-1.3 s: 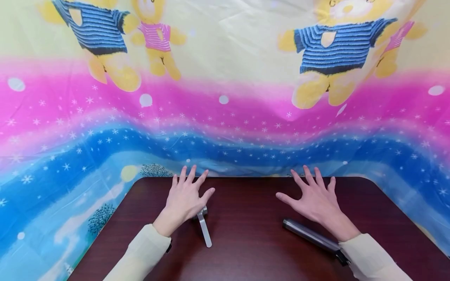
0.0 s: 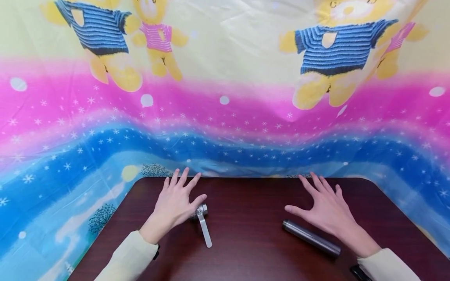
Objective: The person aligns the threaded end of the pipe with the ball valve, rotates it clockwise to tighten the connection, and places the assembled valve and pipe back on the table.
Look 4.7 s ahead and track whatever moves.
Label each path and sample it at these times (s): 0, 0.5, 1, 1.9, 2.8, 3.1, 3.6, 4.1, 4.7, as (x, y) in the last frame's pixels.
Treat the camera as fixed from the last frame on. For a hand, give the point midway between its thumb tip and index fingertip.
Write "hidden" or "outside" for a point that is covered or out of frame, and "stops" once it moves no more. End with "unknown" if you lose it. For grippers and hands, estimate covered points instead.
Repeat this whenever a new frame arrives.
left hand: (205, 186) (198, 193) (189, 201) (196, 213) (200, 212) stops
right hand: (296, 191) (304, 198) (317, 212) (332, 235) (336, 245) (335, 244) (328, 242) (325, 242) (326, 236)

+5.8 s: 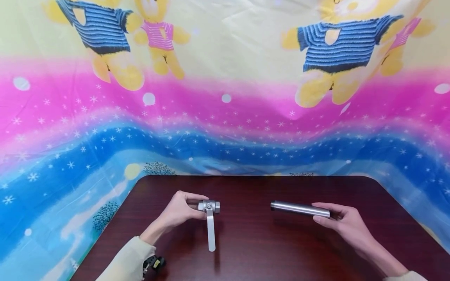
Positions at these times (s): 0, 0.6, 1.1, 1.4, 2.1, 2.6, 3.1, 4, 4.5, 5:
metal ball valve with lever handle: (210, 209) (218, 206) (224, 206) (225, 206) (227, 206) (226, 207) (228, 204) stops
threaded steel pipe: (300, 209) (283, 203) (272, 204) (268, 205) (266, 205) (266, 206) (266, 204) stops
left hand: (210, 209) (218, 205) (224, 205) (225, 205) (228, 206) (227, 206) (227, 204) (228, 201) stops
right hand: (317, 211) (299, 204) (289, 203) (284, 204) (283, 205) (283, 206) (281, 201) stops

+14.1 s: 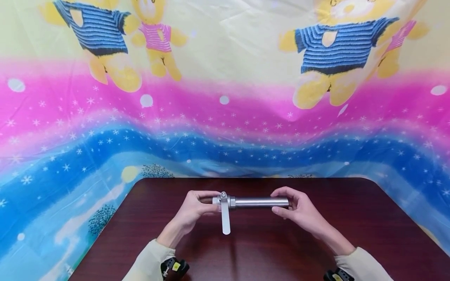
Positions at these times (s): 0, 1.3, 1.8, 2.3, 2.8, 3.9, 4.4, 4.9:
metal ball valve with lever handle: (224, 205) (223, 204) (223, 204) (223, 204) (224, 206) (216, 218) (217, 220) (217, 222)
threaded steel pipe: (262, 203) (261, 203) (261, 203) (261, 203) (259, 205) (248, 214) (248, 217) (248, 219)
left hand: (223, 202) (223, 202) (223, 202) (224, 203) (224, 205) (218, 218) (217, 221) (218, 224)
right hand: (274, 203) (272, 203) (273, 204) (273, 204) (274, 208) (265, 215) stops

